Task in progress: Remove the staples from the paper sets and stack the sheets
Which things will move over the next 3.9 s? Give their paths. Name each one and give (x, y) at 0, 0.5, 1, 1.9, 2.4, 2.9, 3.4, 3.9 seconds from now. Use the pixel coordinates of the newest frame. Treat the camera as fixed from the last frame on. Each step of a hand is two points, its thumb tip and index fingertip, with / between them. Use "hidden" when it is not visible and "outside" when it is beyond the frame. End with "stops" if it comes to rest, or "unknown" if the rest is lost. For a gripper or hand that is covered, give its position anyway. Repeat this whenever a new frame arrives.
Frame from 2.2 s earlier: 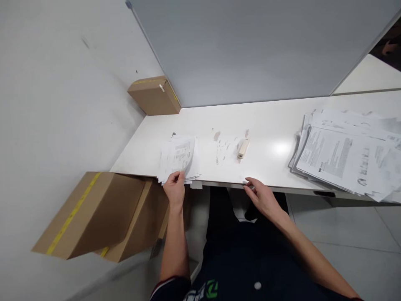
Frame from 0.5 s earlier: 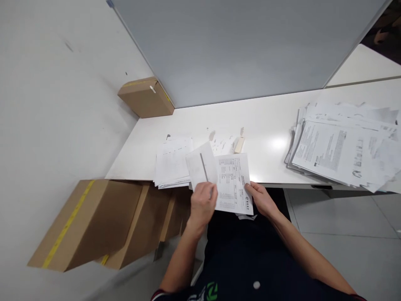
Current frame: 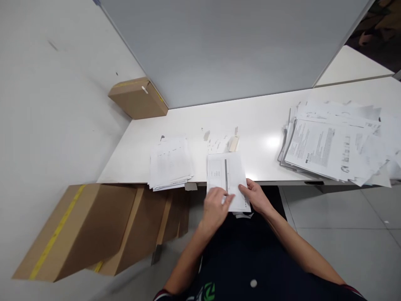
paper sheet with dark stripe: (227, 180) (223, 168) (232, 154) (235, 166) (237, 163) (251, 188) (252, 179) (251, 179)
left hand: (231, 196)/(227, 196) (205, 169)/(207, 167) (214, 160)/(210, 152) (223, 170)/(222, 163) (218, 167)/(218, 166) (219, 160)/(221, 154) (225, 158)/(232, 149) (223, 160)/(232, 150)
right hand: (240, 185)/(236, 182) (244, 174)/(239, 169) (245, 163)/(241, 157) (267, 162)/(258, 165) (264, 161)/(260, 164) (260, 189)/(255, 186) (262, 181)/(257, 179) (261, 180)/(258, 179)

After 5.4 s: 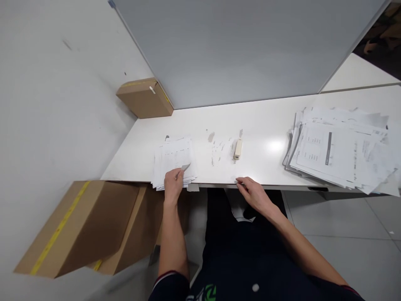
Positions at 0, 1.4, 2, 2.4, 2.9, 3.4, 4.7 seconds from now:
paper sheet with faint table: (176, 159) (240, 180) hidden hidden hidden hidden hidden
paper sheet with dense text: hidden (174, 157) (235, 179) (237, 181) (242, 161) (242, 159) (250, 170)
left hand: (183, 171)/(185, 171) (178, 169)/(180, 169) (242, 206)/(247, 202) (214, 180)/(208, 172) (220, 159)/(222, 160) (222, 159)/(224, 159) (216, 160)/(218, 157)
right hand: (239, 184)/(235, 180) (251, 182)/(246, 179) (251, 179)/(242, 180) (251, 185)/(245, 179) (255, 165)/(250, 157) (252, 167)/(248, 160) (269, 171)/(268, 177)

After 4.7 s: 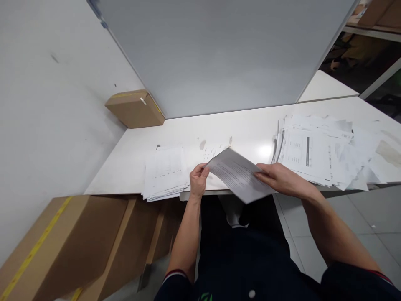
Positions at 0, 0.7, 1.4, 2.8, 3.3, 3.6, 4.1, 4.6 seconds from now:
paper sheet with dense text: (239, 175) (245, 189) (246, 187) (303, 152) stops
lightly printed paper sheet: (164, 173) (164, 173) (164, 173) (166, 169) (185, 166) (220, 186) (231, 185) (229, 187)
paper sheet with text paragraphs: hidden hidden hidden hidden hidden (166, 170) (166, 167) (179, 167)
left hand: (208, 168)/(210, 164) (219, 166)/(224, 157) (219, 168)/(226, 158) (181, 182)/(182, 182) (199, 191)/(203, 190) (223, 207)/(226, 203) (179, 184)/(180, 181) (180, 185)/(180, 182)
right hand: (256, 175)/(256, 181) (252, 190)/(248, 190) (255, 188)/(251, 184) (239, 181)/(235, 180) (232, 183)/(225, 183) (230, 189)/(225, 188) (240, 188)/(235, 186) (238, 189)/(232, 186)

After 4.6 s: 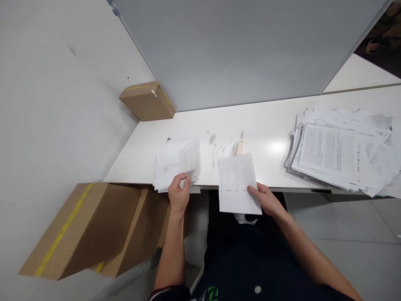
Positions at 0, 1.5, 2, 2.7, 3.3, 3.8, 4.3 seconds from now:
paper sheet with text paragraphs: (189, 161) (243, 164) (248, 168) (247, 171) (257, 190) (256, 183) (278, 173)
left hand: (189, 179)/(189, 176) (226, 166)/(226, 160) (227, 172)/(218, 158) (226, 168)/(228, 165) (226, 164)/(229, 157) (228, 164)/(237, 155) (228, 164)/(234, 153)
right hand: (248, 186)/(242, 183) (251, 171)/(246, 165) (281, 165)/(271, 169) (278, 170)/(273, 175) (264, 193)/(258, 188) (264, 187)/(259, 183) (287, 179)/(285, 174)

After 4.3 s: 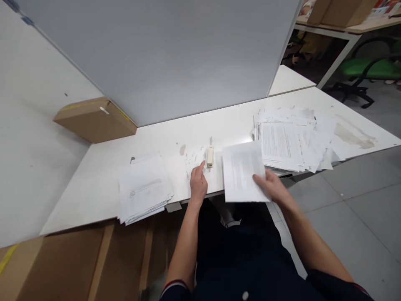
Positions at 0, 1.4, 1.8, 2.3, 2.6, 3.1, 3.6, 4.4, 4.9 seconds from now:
paper sheet with text paragraphs: (244, 172) (276, 143) stops
mostly blank sheet with stamp: (144, 186) (144, 185) (148, 183) (204, 191) (212, 193) (211, 194) (210, 193) hidden hidden
paper sheet with text paragraphs: hidden hidden hidden (141, 192) (142, 188) (142, 188) (166, 182) (204, 192) (208, 170)
small metal staple remover: hidden (158, 206) (176, 212) (203, 221) (162, 205) (161, 205) (177, 211) hidden hidden
left hand: (201, 174)/(204, 162) (165, 201)/(160, 197) (152, 204)/(154, 202) (209, 215)/(209, 215) (169, 202)/(161, 199) (167, 202)/(165, 199) (181, 206)/(184, 202) (189, 196)/(188, 190) (192, 178)/(193, 173)
right hand: (254, 176)/(252, 171) (220, 191)/(216, 190) (216, 194)/(213, 193) (213, 196)/(210, 198) (221, 196)/(216, 196) (220, 197)/(216, 197) (219, 194)/(214, 196) (219, 196)/(213, 192) (220, 175)/(216, 170)

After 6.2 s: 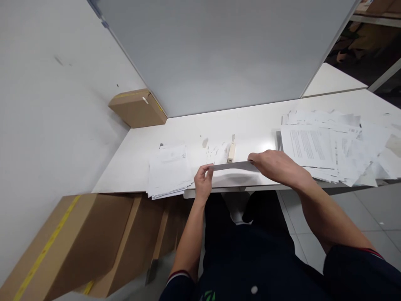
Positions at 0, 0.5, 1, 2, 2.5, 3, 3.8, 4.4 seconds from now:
paper sheet with text paragraphs: (233, 166) (249, 189) (250, 183) (294, 156) (306, 146) stops
sheet with small text block: (169, 168) (169, 168) (169, 168) (169, 168) (169, 168) (170, 165) (173, 163) (211, 169)
left hand: (211, 169)/(212, 167) (221, 166)/(223, 159) (224, 165)/(230, 156) (222, 165)/(226, 155) (208, 181)/(211, 173) (186, 180)/(182, 174) (181, 176)/(180, 175) (210, 191)/(210, 191)
right hand: (257, 162)/(258, 168) (257, 196)/(251, 194) (255, 190)/(250, 187) (301, 167)/(301, 163) (338, 149)/(353, 138) (239, 183)/(236, 181) (242, 182)/(237, 181) (224, 180)/(218, 187)

